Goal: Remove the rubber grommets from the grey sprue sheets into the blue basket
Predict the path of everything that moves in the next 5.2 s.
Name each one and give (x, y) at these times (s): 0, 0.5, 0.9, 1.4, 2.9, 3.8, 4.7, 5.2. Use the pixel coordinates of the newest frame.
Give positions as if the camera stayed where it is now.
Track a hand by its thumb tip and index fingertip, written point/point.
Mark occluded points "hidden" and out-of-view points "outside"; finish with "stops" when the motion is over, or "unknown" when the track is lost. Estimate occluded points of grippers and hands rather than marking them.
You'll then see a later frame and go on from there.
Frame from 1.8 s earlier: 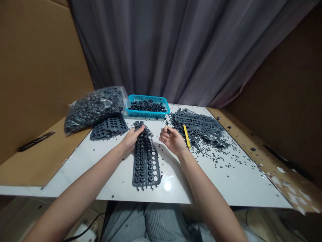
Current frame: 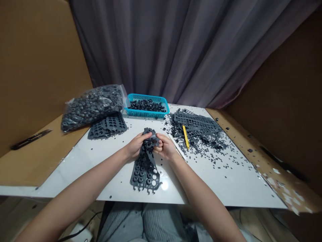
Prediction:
grey rubber sprue sheet: (146, 161) (146, 161) (146, 158) (146, 150) (146, 151) (147, 154) (150, 149) (150, 150)
left hand: (154, 134)/(157, 137) (153, 130)/(158, 134) (149, 127)/(150, 132) (144, 124)/(144, 127) (145, 128)/(146, 128) (147, 126)/(147, 132) (152, 143)/(154, 138) (155, 144)/(154, 141)
right hand: (156, 133)/(161, 142) (158, 129)/(163, 139) (168, 124)/(170, 136) (180, 121)/(173, 136) (153, 96)/(153, 99) (156, 126)/(159, 134) (151, 143)/(159, 144) (154, 139)/(161, 145)

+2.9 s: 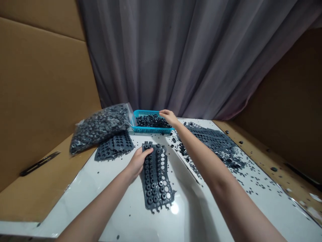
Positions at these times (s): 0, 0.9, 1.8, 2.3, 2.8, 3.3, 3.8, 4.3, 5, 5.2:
grey rubber sprue sheet: (156, 175) (158, 180) (161, 174) (161, 175) (157, 173) (158, 170) (157, 175) (153, 165) (158, 166) (159, 167)
left hand: (154, 149)/(154, 148) (156, 148)/(157, 154) (163, 167)/(165, 160) (166, 168)/(164, 163) (156, 149)/(156, 153) (158, 158)/(158, 157) (163, 161)/(160, 167) (151, 145)/(151, 152) (160, 160)/(161, 156) (159, 159)/(162, 158)
right hand: (160, 114)/(160, 116) (165, 147)/(169, 155) (162, 167)/(170, 168) (164, 163)/(173, 169) (183, 144)/(185, 153) (181, 150)/(180, 152) (161, 165)/(168, 171) (175, 147)/(176, 154) (176, 157)/(177, 158) (166, 159)/(172, 162)

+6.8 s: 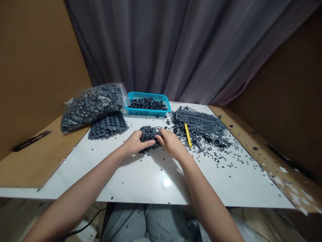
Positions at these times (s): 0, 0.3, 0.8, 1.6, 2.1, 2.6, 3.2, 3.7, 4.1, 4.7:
handful of black rubber grommets: hidden hidden (177, 129) (174, 134) (170, 134) (170, 134) (171, 133) (171, 136) (176, 132) hidden
left hand: (155, 141)/(155, 137) (156, 137)/(157, 137) (149, 130)/(151, 131) (154, 136)/(154, 134) (152, 134)/(151, 133) (152, 133)/(152, 131) (152, 133)/(151, 132) (152, 133)/(150, 134) (151, 132)/(149, 132) (146, 127)/(147, 125)
right hand: (156, 136)/(160, 140) (157, 133)/(160, 139) (176, 121)/(178, 128) (169, 126)/(166, 127) (170, 128)/(167, 125) (172, 126)/(163, 122) (168, 133)/(166, 121) (169, 134)/(167, 122) (171, 125)/(170, 119) (157, 87)/(153, 88)

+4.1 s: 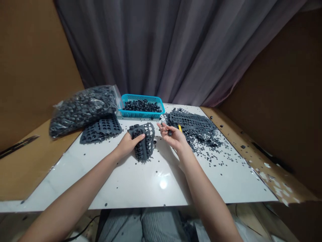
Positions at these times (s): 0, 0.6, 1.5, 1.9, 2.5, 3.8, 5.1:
grey rubber sprue sheet: (143, 141) (140, 136) (137, 143) (138, 140) (142, 139) (143, 140) (139, 139)
left hand: (145, 134)/(144, 134) (140, 129)/(141, 127) (144, 134)/(144, 140) (138, 128)/(140, 135) (147, 144)/(144, 147) (148, 140)/(150, 137) (141, 129)/(140, 133)
right hand: (165, 127)/(164, 121) (150, 90)/(146, 90) (145, 137)/(149, 143) (159, 126)/(159, 136) (147, 142)/(152, 147) (148, 143)/(152, 145) (161, 126)/(158, 135)

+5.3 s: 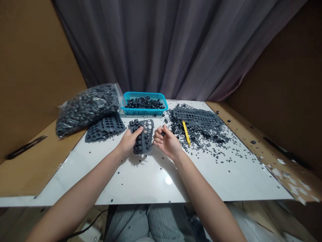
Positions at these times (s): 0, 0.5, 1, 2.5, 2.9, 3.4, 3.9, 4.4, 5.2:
left hand: (144, 126)/(143, 131) (147, 132)/(146, 128) (149, 135)/(149, 130) (151, 140)/(151, 140) (139, 124)/(140, 132) (144, 135)/(148, 136) (149, 139)/(149, 140) (141, 126)/(143, 131) (149, 138)/(148, 138)
right hand: (164, 122)/(161, 133) (166, 121)/(156, 132) (148, 140)/(154, 142) (147, 142)/(153, 146) (167, 124)/(168, 135) (153, 135)/(154, 138) (149, 140)/(155, 146) (162, 126)/(166, 136) (148, 139)/(150, 145)

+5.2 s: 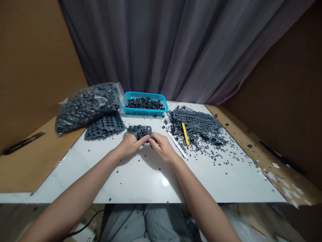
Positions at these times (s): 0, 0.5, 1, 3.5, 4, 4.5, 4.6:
left hand: (149, 138)/(149, 138) (143, 128)/(144, 133) (147, 133)/(148, 133) (134, 135)/(131, 135) unknown
right hand: (149, 139)/(150, 144) (167, 126)/(168, 134) unknown

